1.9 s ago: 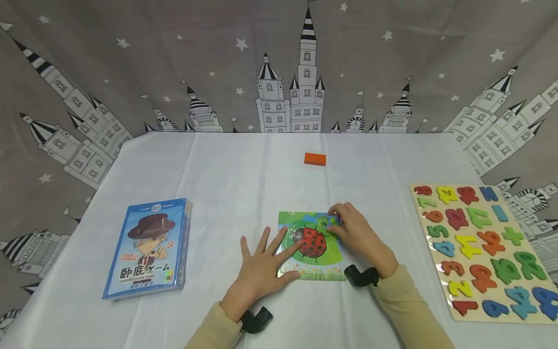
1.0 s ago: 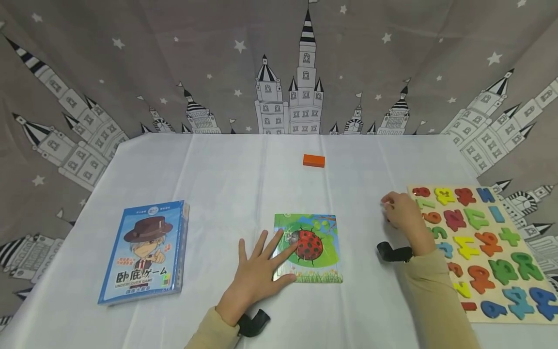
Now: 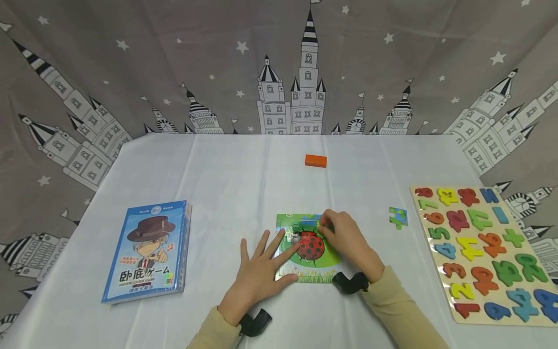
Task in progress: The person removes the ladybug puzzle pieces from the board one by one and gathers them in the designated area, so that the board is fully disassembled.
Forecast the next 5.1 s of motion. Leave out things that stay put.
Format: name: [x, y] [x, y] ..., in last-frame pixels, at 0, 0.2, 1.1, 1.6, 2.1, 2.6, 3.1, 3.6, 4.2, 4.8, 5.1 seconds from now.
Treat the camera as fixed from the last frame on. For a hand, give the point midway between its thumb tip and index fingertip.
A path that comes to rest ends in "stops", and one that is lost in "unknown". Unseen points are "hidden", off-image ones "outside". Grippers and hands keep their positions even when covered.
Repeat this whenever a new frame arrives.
blue, green and red edge puzzle piece: [308, 224] [308, 224] [306, 223] [363, 211] [369, 210] stops
green corner puzzle piece with ladybug eye: [288, 225] [288, 225] [288, 225] [288, 225] [288, 225] [288, 225] [288, 225] [289, 225] [311, 211] [342, 206] [339, 208]
right hand: [309, 227] [310, 229] [310, 226] [365, 210] [372, 210] [295, 228] [284, 233] [284, 233] [307, 217] [337, 210] [335, 208]

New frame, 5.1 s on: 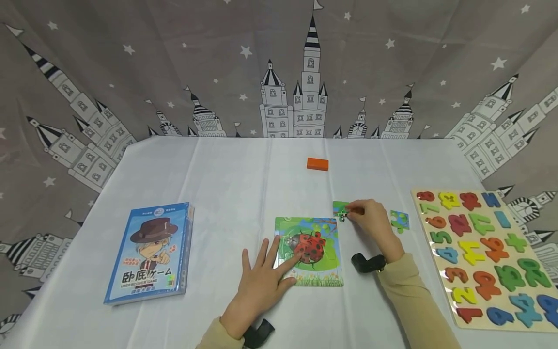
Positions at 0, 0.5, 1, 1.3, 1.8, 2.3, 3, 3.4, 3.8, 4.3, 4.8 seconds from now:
red and light green edge puzzle piece: [324, 251] [324, 251] [324, 248] [326, 248] [324, 245] [358, 242] [409, 246] stops
red black-spotted center puzzle piece: [307, 248] [307, 248] [307, 248] [307, 248] [307, 248] [307, 248] [307, 248] [307, 248] [307, 248] [310, 246] [323, 247]
right hand: [336, 211] [315, 241] [318, 248] [317, 245] [316, 241] [354, 233] [406, 235] [358, 232] [308, 251] [307, 251] [318, 247]

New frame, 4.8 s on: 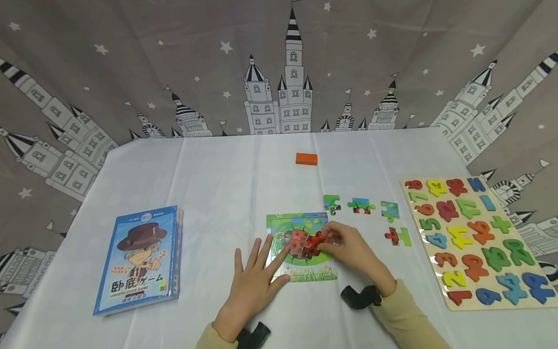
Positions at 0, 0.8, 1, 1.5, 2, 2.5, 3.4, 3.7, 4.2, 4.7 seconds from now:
red black-spotted center puzzle piece: [314, 243] [371, 231] stops
green edge puzzle piece with ladybug face: [281, 245] [281, 245] [281, 245] [281, 245] [279, 245] [280, 246] [345, 225] stops
right hand: [310, 243] [366, 222] [345, 223] [278, 244] [275, 245] [277, 244] [345, 225] [336, 229] [313, 265] [313, 264]

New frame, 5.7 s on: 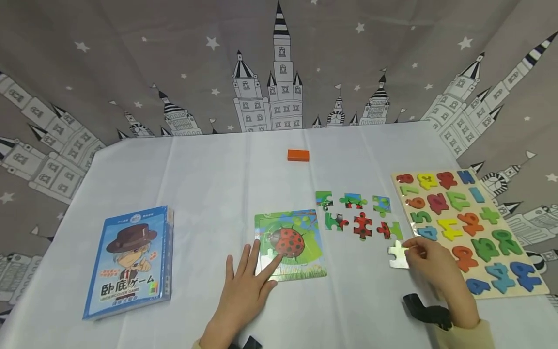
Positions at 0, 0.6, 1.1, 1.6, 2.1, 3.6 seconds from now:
green edge puzzle piece with grass: [290, 269] [290, 269] [290, 269] [290, 268] [323, 259] [366, 261]
right hand: [392, 249] [335, 248] [288, 263] [287, 264] [321, 257] [267, 260]

